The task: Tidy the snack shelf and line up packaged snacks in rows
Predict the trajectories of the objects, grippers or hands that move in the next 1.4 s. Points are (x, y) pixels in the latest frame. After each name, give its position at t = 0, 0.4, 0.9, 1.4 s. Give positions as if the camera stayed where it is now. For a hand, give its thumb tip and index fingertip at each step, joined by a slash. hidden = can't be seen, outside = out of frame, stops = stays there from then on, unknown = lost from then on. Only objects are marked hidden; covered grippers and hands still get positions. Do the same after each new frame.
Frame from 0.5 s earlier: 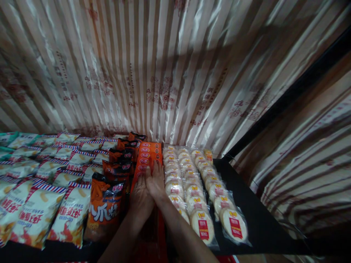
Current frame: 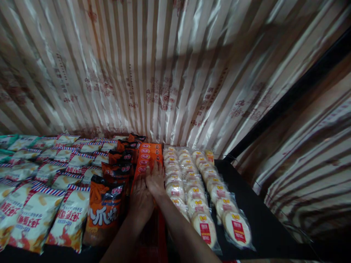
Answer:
right hand: (149, 167)/(156, 161) (149, 165)/(155, 158) (148, 160)/(155, 155) (149, 158)/(156, 154)

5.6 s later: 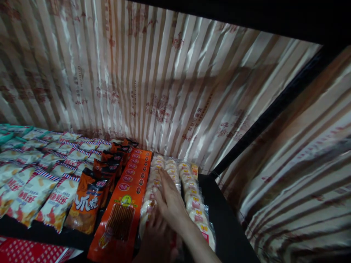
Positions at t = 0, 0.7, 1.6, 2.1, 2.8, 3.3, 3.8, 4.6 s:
row of wrapped round rice crackers: (194, 204) (194, 204) (194, 204) (195, 207) (195, 211) (189, 205) (189, 204) (189, 202)
right hand: (157, 190)/(157, 174) (157, 173)/(162, 164) (155, 173)/(160, 164) (184, 174)/(184, 167) (205, 208)/(203, 197) (197, 204)/(196, 194) (198, 188)/(194, 183) (194, 178)/(192, 173)

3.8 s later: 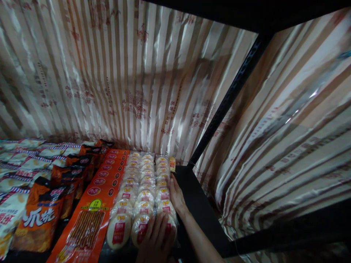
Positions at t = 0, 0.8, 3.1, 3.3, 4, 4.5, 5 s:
left hand: (175, 253)/(175, 228) (172, 238)/(173, 226) (170, 255)/(169, 229) (166, 252)/(166, 232) (162, 262)/(159, 235) outside outside
right hand: (172, 179)/(171, 174) (168, 169)/(169, 165) (173, 173)/(170, 168) (182, 185)/(179, 177) (169, 207)/(173, 194) stops

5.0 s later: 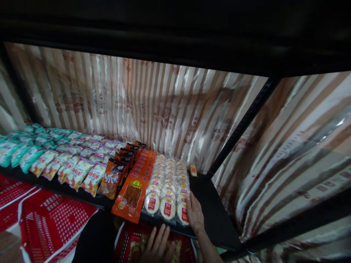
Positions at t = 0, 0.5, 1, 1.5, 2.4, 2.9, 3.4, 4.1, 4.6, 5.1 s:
left hand: (171, 246)/(172, 242) (171, 254)/(173, 246) (170, 246)/(173, 236) (171, 232)/(173, 224) (161, 188)/(167, 178) (157, 156)/(159, 157) (159, 152)/(160, 154) (158, 152)/(159, 154) (157, 153)/(158, 153) (157, 156)/(159, 157)
right hand: (188, 198)/(190, 193) (189, 198)/(190, 192) (189, 199)/(190, 193) (191, 198)/(192, 194) (180, 173)/(178, 169) (171, 155)/(167, 154) (167, 155)/(166, 158) (166, 155)/(165, 156) (167, 156)/(164, 157) (166, 157)/(165, 159)

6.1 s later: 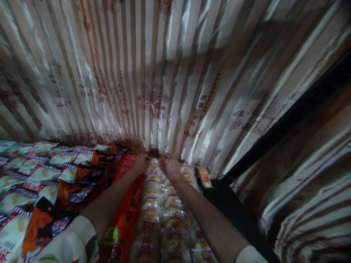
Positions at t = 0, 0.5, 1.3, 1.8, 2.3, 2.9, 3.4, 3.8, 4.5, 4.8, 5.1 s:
left hand: (147, 161)/(150, 162) (147, 166)/(147, 169) (144, 166)/(147, 167) (144, 166)/(148, 167) (143, 168)/(146, 168) (144, 172)/(147, 172) (144, 179)/(147, 182) (145, 178)/(147, 180) (144, 175)/(148, 175) (144, 175)/(147, 175) (142, 174)/(144, 173)
right hand: (161, 162)/(160, 164) (162, 162)/(160, 164) (159, 166)/(157, 166) (161, 169)/(160, 170) (161, 169)/(158, 169) (161, 168)/(158, 169) (161, 169)/(159, 169) (161, 169)/(158, 169) (161, 175)/(159, 175) stops

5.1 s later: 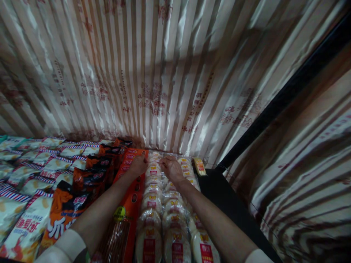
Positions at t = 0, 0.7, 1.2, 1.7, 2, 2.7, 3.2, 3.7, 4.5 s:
left hand: (144, 164)/(146, 164) (144, 173)/(147, 175) (144, 170)/(148, 171) (143, 168)/(147, 169) (143, 170)/(145, 171) (142, 169)/(145, 170) (142, 169)/(145, 171) (142, 170)/(144, 170) (142, 176)/(145, 176)
right hand: (161, 165)/(159, 165) (162, 164)/(159, 165) (162, 165)/(160, 164) (162, 169)/(161, 171) (162, 170)/(161, 171) (160, 173)/(159, 174) (159, 178)/(159, 179) (158, 175)/(158, 176) (160, 173)/(159, 174)

